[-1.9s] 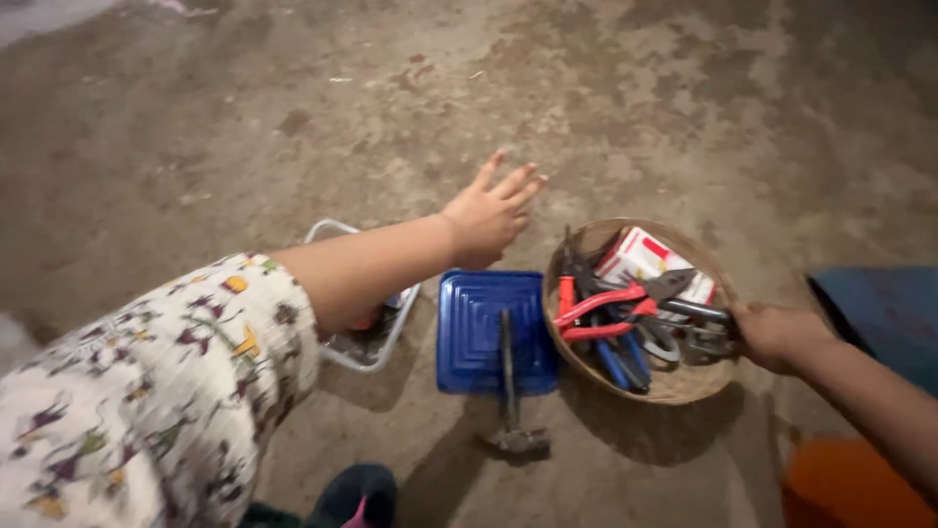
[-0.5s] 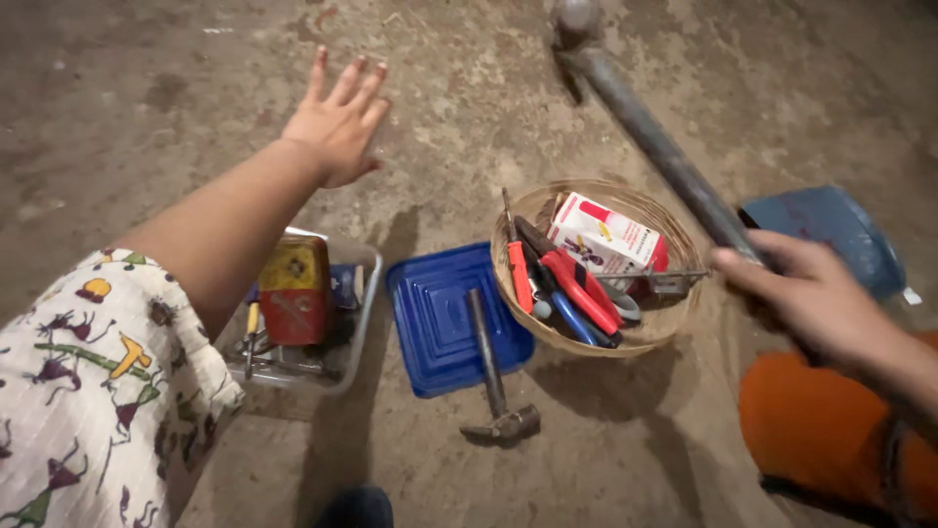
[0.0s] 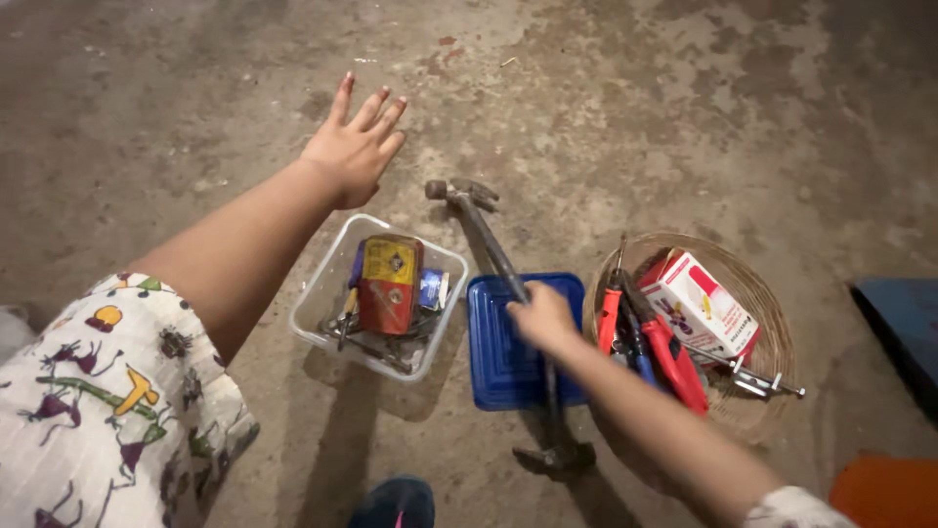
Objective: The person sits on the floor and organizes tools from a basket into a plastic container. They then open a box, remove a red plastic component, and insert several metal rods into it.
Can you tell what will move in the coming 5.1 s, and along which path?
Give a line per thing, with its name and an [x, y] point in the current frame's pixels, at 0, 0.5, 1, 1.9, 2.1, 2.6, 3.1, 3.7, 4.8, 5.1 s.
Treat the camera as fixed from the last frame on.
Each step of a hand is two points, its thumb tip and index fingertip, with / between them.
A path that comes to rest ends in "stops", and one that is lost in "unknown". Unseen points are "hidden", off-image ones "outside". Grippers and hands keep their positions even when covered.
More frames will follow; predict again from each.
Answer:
steel claw hammer: [491, 249] [505, 222] stops
red-handled pliers: [663, 345] [646, 335] [632, 327] [548, 314] stops
bunch of blue- and grey-handled cutters: [633, 345] [633, 345] [633, 345] [633, 345] [633, 345] [639, 318] [695, 281] [540, 292] [547, 283] [547, 283]
long metal rod tool with clamp: [750, 380] [750, 380] [750, 380] [750, 380] [750, 380] [750, 380] [750, 380] [750, 380] [509, 274] [511, 291]
left hand: [370, 182]/[395, 133] [452, 213]/[473, 161] [451, 213]/[469, 162] [423, 180]/[433, 130] [429, 173]/[436, 126] [441, 186]/[447, 140] [451, 188]/[456, 144] [443, 187]/[451, 141] [466, 203]/[476, 158] [460, 204]/[468, 160]
right hand: [510, 306]/[518, 293] [576, 276]/[578, 259] [593, 333]/[644, 323] [520, 283]/[550, 249] [591, 309]/[634, 285] [609, 338]/[645, 315] [669, 302]/[672, 264] [506, 357]/[506, 317] [487, 320]/[497, 318] [550, 282]/[558, 267]

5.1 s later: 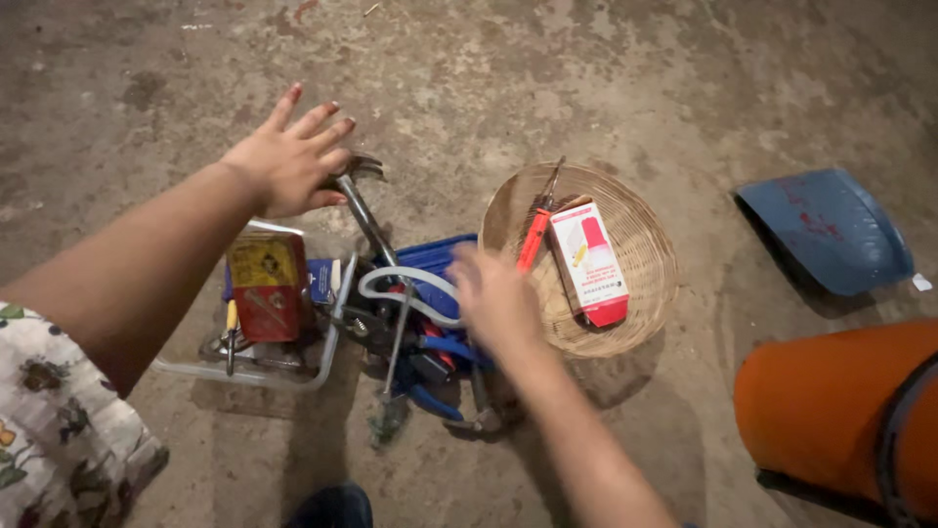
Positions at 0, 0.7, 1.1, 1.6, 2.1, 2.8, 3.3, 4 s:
red and white cardboard box: [589, 264] [566, 245] [372, 362] [392, 401] stops
orange-handled screwdriver: [536, 230] [536, 230] [536, 230] [536, 230] [556, 282] [518, 312] [438, 406] [438, 406]
round wicker basket: [579, 260] [579, 260] [579, 260] [579, 260] [579, 260] [579, 260] [579, 260] [573, 201]
left hand: [348, 201]/[349, 150] [331, 203]/[328, 153] [342, 204]/[344, 151] [338, 195]/[337, 143] [337, 212]/[343, 160] [361, 210]/[369, 157] [355, 226]/[366, 176] [324, 212]/[321, 164]
right hand: [455, 271]/[461, 253] [567, 278]/[626, 190] [416, 425]/[407, 294] [423, 304]/[458, 226] [557, 273]/[582, 244] [511, 331]/[503, 302] [531, 320]/[540, 278] [640, 264]/[616, 247]

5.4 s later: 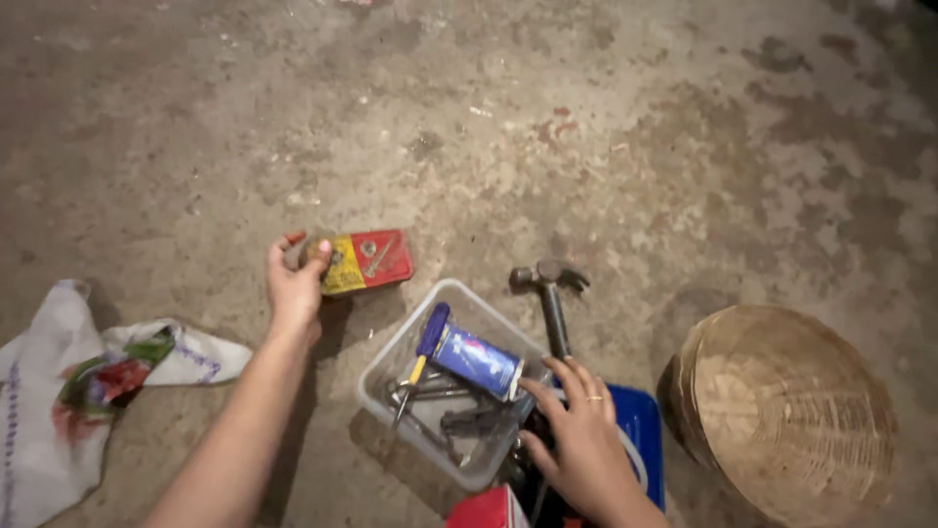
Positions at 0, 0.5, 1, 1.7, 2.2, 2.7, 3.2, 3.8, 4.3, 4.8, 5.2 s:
red and yellow tin box: [362, 261] [402, 253] [399, 237] [397, 248] [415, 256] [415, 271] [399, 284] [408, 323] [393, 340] [366, 301] [375, 296]
tin lid: hidden hidden hidden hidden hidden hidden hidden hidden [422, 328] [428, 430] [426, 457]
clear plastic container: [454, 384] [454, 384] [410, 340] [520, 212] [519, 306] [644, 272] [605, 237] stops
left hand: [325, 248]/[302, 237] [411, 292]/[356, 204] [399, 282]/[367, 227] [384, 287]/[375, 268] [390, 307]/[346, 256] [418, 305]/[374, 258] [385, 311]/[365, 254] [390, 363]/[398, 270] [374, 382]/[396, 299] [362, 326]/[314, 286] [397, 320]/[349, 263]
right hand: [525, 438]/[526, 379] [503, 372]/[516, 321] [489, 367]/[505, 328] [579, 280]/[575, 271] [546, 362]/[550, 369] [690, 352]/[694, 354] [514, 287]/[546, 236] [426, 372]/[425, 278] [432, 364]/[430, 303] [440, 422]/[433, 415] [569, 349]/[580, 312]

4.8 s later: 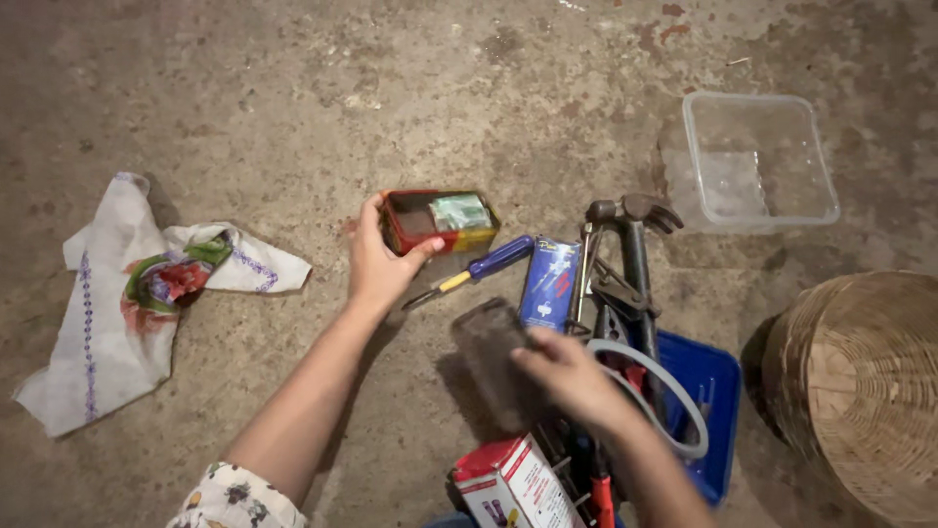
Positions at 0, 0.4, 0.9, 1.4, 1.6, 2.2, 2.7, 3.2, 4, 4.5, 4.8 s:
steel claw hammer: [636, 279] [636, 279] [636, 279] [636, 279] [636, 279] [636, 279] [636, 279] [636, 279] [704, 344] [710, 386] [701, 347]
round wicker basket: [865, 396] [865, 396] [865, 396] [865, 396] [877, 388] outside outside [923, 285] stops
red and yellow tin box: [440, 221] [494, 257] stops
tin lid: [498, 362] [535, 418] stops
clear plastic container: [750, 163] [750, 163] [719, 185] [666, 145] [666, 145] [666, 145] [666, 145] outside [418, 105] [448, 57] [479, 93]
left hand: [436, 248]/[388, 199] [475, 245]/[428, 178] [584, 219]/[576, 151] [621, 233]/[615, 167] [627, 230]/[621, 165] [759, 228]/[792, 169] [718, 271]/[749, 221] [686, 32]/[675, 39] [449, 138]/[438, 116] [484, 106]/[487, 77] [508, 144]/[505, 123]
right hand: [514, 358]/[504, 349] [665, 299]/[684, 259] [681, 265]/[706, 227] [740, 367]/[828, 338] [878, 492]/[879, 483] outside outside [838, 364]/[850, 314] [752, 283]/[754, 270] [725, 343]/[690, 298] [686, 358]/[681, 353]

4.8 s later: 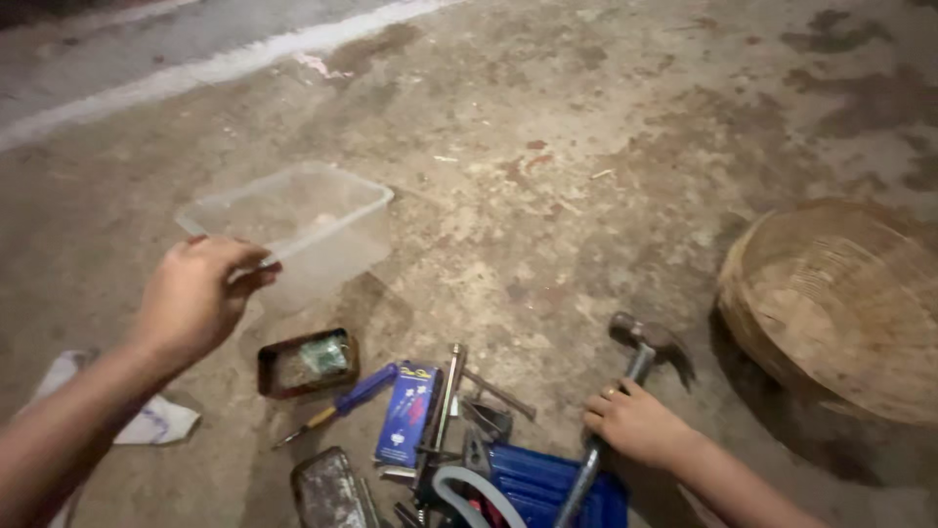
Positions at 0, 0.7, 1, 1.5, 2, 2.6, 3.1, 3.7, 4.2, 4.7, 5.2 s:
steel claw hammer: [613, 418] [620, 308] [609, 303] stops
bunch of blue- and grey-handled cutters: [472, 502] [472, 502] [472, 502] [559, 495] [619, 486] stops
red and white cardboard box: outside outside outside outside outside [282, 498] [305, 487] [264, 524] [225, 514] outside outside
clear plastic container: [293, 232] [475, 277] stops
left hand: [269, 276]/[267, 260] [387, 433]/[412, 379] outside outside outside/[214, 513] outside/[257, 460] outside/[288, 444] outside/[249, 480] outside/[280, 506] outside outside/[278, 478]
right hand: [604, 432]/[599, 427] [655, 325]/[645, 300] [543, 445]/[544, 398] [597, 452]/[581, 424] [741, 465]/[746, 407] outside outside outside outside outside outside

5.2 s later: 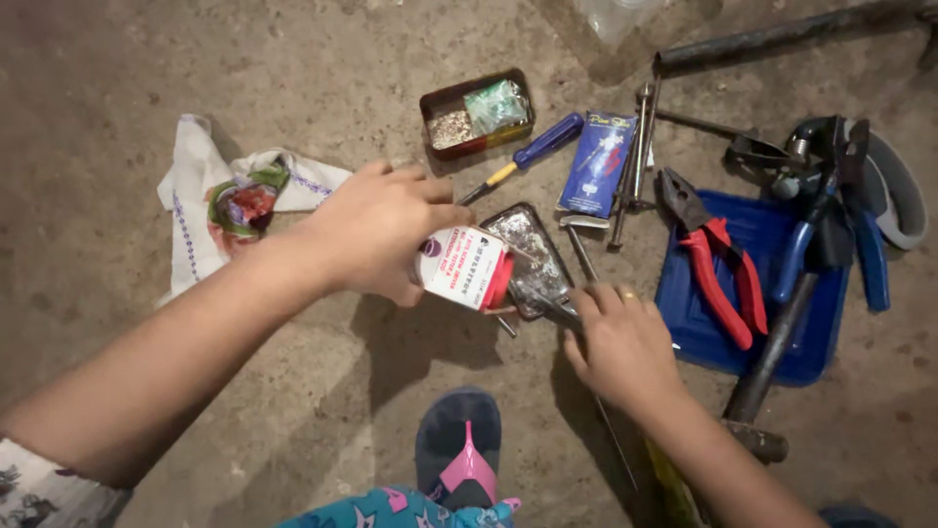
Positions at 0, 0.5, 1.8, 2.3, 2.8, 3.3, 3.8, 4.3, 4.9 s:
red and white cardboard box: [457, 265] [471, 282] [394, 234] [373, 194] [367, 180] stops
red plastic bit holder: hidden [528, 284] [573, 268] [575, 268] [500, 305] [475, 259] [464, 262] [454, 261] [438, 250]
thin metal screwdriver rods: [548, 301] hidden [512, 333] stops
thin metal screwdriver rod: hidden hidden hidden hidden hidden [693, 486] [672, 464] [647, 410] [547, 335]
left hand: [403, 294]/[465, 220] [420, 301]/[487, 235] [358, 267]/[388, 187] [341, 251]/[348, 155] [498, 360]/[509, 265] [478, 301]/[477, 225] [467, 303]/[465, 228] [459, 302]/[453, 224] [438, 289]/[432, 214]
right hand: [569, 333]/[574, 291] [544, 297]/[503, 301] [637, 276]/[620, 277] [641, 273]/[625, 276] [532, 309]/[519, 310] [687, 517]/[724, 503] [664, 478]/[679, 470] [672, 436]/[672, 430] [597, 413]/[621, 396]

